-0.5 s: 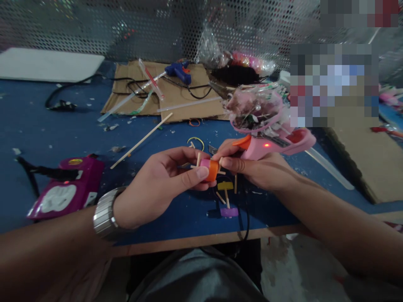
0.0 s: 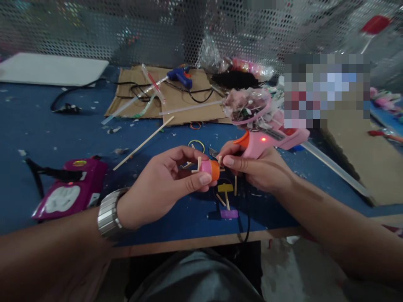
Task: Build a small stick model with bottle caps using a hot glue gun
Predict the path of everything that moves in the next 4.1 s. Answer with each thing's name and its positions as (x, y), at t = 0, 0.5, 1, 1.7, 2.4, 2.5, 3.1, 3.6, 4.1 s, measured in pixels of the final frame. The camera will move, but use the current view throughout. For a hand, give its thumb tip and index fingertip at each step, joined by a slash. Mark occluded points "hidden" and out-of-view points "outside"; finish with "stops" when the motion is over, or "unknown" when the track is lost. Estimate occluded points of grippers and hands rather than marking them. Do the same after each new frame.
pink hot glue gun: (266, 137) (265, 134) (263, 134) (261, 131) (260, 131) (260, 131) (261, 131) (272, 131) (266, 136)
right hand: (217, 159)/(216, 159) (217, 160)/(214, 157) (214, 162)/(216, 163) (213, 165)/(218, 161) (214, 167)/(219, 161) (214, 166)/(219, 162) (214, 166)/(218, 162) (226, 150)/(222, 156) (219, 160)/(214, 159)

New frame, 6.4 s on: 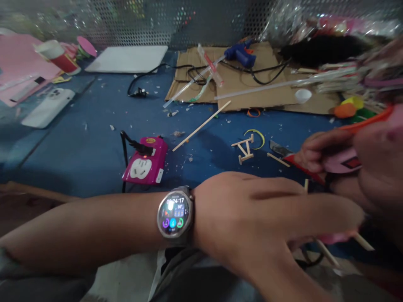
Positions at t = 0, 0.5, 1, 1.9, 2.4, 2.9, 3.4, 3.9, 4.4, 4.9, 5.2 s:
pink hot glue gun: (384, 138) outside (399, 124) (402, 138) outside outside outside (394, 140) (402, 140) outside outside
right hand: (342, 124)/(311, 156) (323, 143)/(294, 153) (313, 151)/(312, 169) (298, 191)/(331, 175) (300, 189)/(333, 175) (298, 189)/(334, 176) (300, 189)/(332, 177) (298, 178)/(330, 175) (304, 179)/(330, 175) (308, 180)/(333, 174) (307, 180)/(331, 172)

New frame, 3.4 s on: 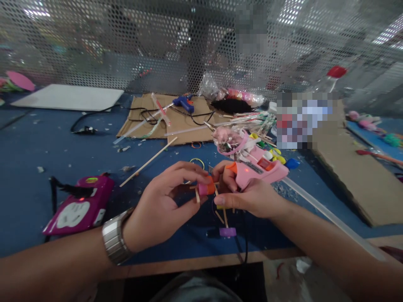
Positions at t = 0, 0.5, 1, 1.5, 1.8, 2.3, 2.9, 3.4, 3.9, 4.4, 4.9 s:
pink hot glue gun: (251, 169) (250, 170) (251, 170) (252, 170) (253, 170) (253, 169) (260, 153) (244, 166) (247, 162) (249, 159) (249, 157)
pink and orange bottle cap wheel with sticks: (207, 189) (206, 188) (206, 188) (206, 188) (206, 187) (206, 187) (194, 175) (197, 223) (204, 217) (201, 205) (203, 229)
small wooden stick frame: (189, 173) (189, 173) (189, 173) (189, 173) (189, 173) (189, 173) (189, 173) (189, 173) (189, 173) (189, 173) (203, 191)
left hand: (203, 195)/(208, 189) (204, 195)/(208, 189) (204, 196)/(208, 189) (204, 195)/(208, 190) (204, 196)/(208, 189) (206, 195)/(209, 186) (198, 171)/(199, 167) (209, 230)/(214, 218) (216, 221)/(207, 218) (214, 206)/(204, 202) (222, 253)/(222, 221)
right hand: (210, 209)/(235, 195) (210, 201)/(236, 193) (210, 202)/(235, 193) (210, 202)/(236, 193) (210, 203)/(235, 191) (215, 206)/(236, 195) (237, 160)/(233, 180) (228, 182)/(225, 206) (227, 172)/(213, 187) (230, 168)/(214, 182) (230, 167)/(219, 187)

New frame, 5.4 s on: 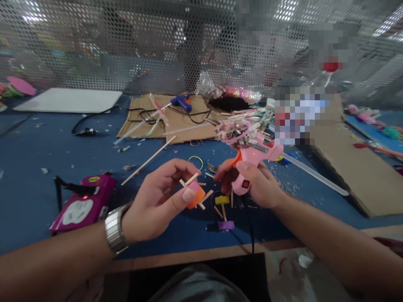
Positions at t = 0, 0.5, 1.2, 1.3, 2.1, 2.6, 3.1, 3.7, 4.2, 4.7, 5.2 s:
pink hot glue gun: (252, 156) (247, 158) (249, 158) (249, 157) (261, 149) (260, 155) (255, 153) (257, 152) (270, 143) (269, 142) (258, 144)
pink and orange bottle cap wheel with sticks: (194, 195) (185, 191) (185, 190) (185, 188) (196, 191) (199, 201) (202, 200) (203, 198) (198, 182) (190, 174) (192, 178)
small wooden stick frame: (199, 193) (197, 200) (209, 197) (209, 196) (219, 183) (218, 198) (215, 196) (219, 197) (226, 160) (222, 152) (212, 155)
left hand: (199, 188)/(198, 183) (182, 182)/(188, 182) (181, 182)/(189, 179) (180, 179)/(188, 177) (201, 176)/(201, 184) (205, 184)/(205, 191) (210, 187)/(206, 190) (217, 206)/(211, 197) (210, 183)/(205, 178) (201, 178)/(199, 165) (200, 177)/(201, 173)
right hand: (231, 161)/(218, 179) (235, 171)/(215, 199) (236, 170)/(209, 187) (236, 169)/(209, 186) (255, 149)/(223, 172) (260, 158)/(219, 185) (253, 160)/(214, 184) (255, 155)/(218, 184) (265, 137)/(231, 154) (259, 135)/(233, 149) (243, 142)/(224, 153)

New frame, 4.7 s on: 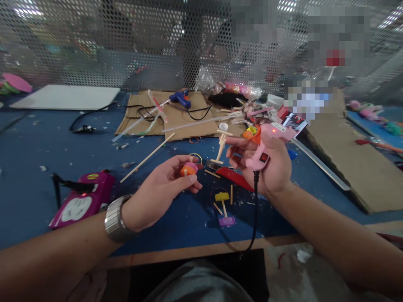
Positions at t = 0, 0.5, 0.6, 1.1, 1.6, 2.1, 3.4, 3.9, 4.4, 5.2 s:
pink hot glue gun: (269, 138) (258, 141) (260, 140) (263, 139) (268, 137) (269, 137) (267, 143) (264, 148) stops
pink and orange bottle cap wheel with sticks: (189, 171) (191, 175) (190, 175) (193, 173) (197, 175) (200, 173) (200, 172) (202, 172) (202, 173) (203, 175)
small wooden stick frame: (221, 148) (211, 152) (211, 152) (214, 151) (219, 148) (219, 149) (219, 164) (212, 170) (211, 173) (214, 174)
left hand: (200, 175)/(198, 162) (199, 174)/(200, 170) (196, 171)/(198, 171) (202, 167)/(197, 175) (207, 176)/(197, 170) (205, 173)/(202, 169) (196, 168)/(197, 172) (198, 171)/(199, 172) (198, 173)/(201, 171) (201, 177)/(204, 174)
right hand: (259, 131)/(232, 146) (242, 139)/(223, 150) (245, 137)/(223, 150) (249, 133)/(223, 148) (256, 133)/(225, 143) (257, 133)/(226, 143) (262, 141)/(226, 154) (259, 150)/(225, 171) (258, 152)/(220, 169) (260, 152)/(219, 167)

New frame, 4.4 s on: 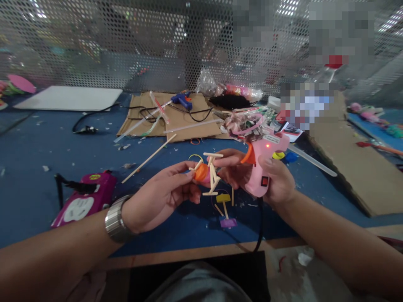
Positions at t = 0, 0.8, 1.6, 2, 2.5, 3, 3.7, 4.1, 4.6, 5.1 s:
pink hot glue gun: (266, 151) (265, 151) (268, 144) (279, 136) (248, 155) (246, 161) (246, 159) (234, 156) (236, 155) (252, 149)
pink and orange bottle cap wheel with sticks: (203, 174) (205, 177) (193, 161) (181, 151) (191, 164) (196, 167) (190, 161) (185, 156) (189, 159) (219, 232)
small wooden stick frame: (213, 174) (216, 175) (221, 165) (226, 143) (204, 173) (203, 183) (203, 179) (204, 171) (204, 174) (200, 171)
left hand: (199, 174)/(203, 172) (203, 179)/(205, 175) (191, 162)/(190, 164) (184, 154)/(183, 154) (193, 169)/(194, 160) (197, 174)/(198, 163) (192, 166)/(192, 160) (186, 161)/(185, 155) (193, 168)/(189, 158) (207, 236)/(225, 226)
right hand: (261, 154)/(222, 170) (262, 154)/(221, 169) (266, 142)/(227, 157) (267, 128)/(236, 142) (233, 165)/(211, 163) (232, 173)/(209, 172) (232, 170)/(208, 170) (219, 166)/(209, 172) (220, 164)/(208, 169) (237, 148)/(216, 161)

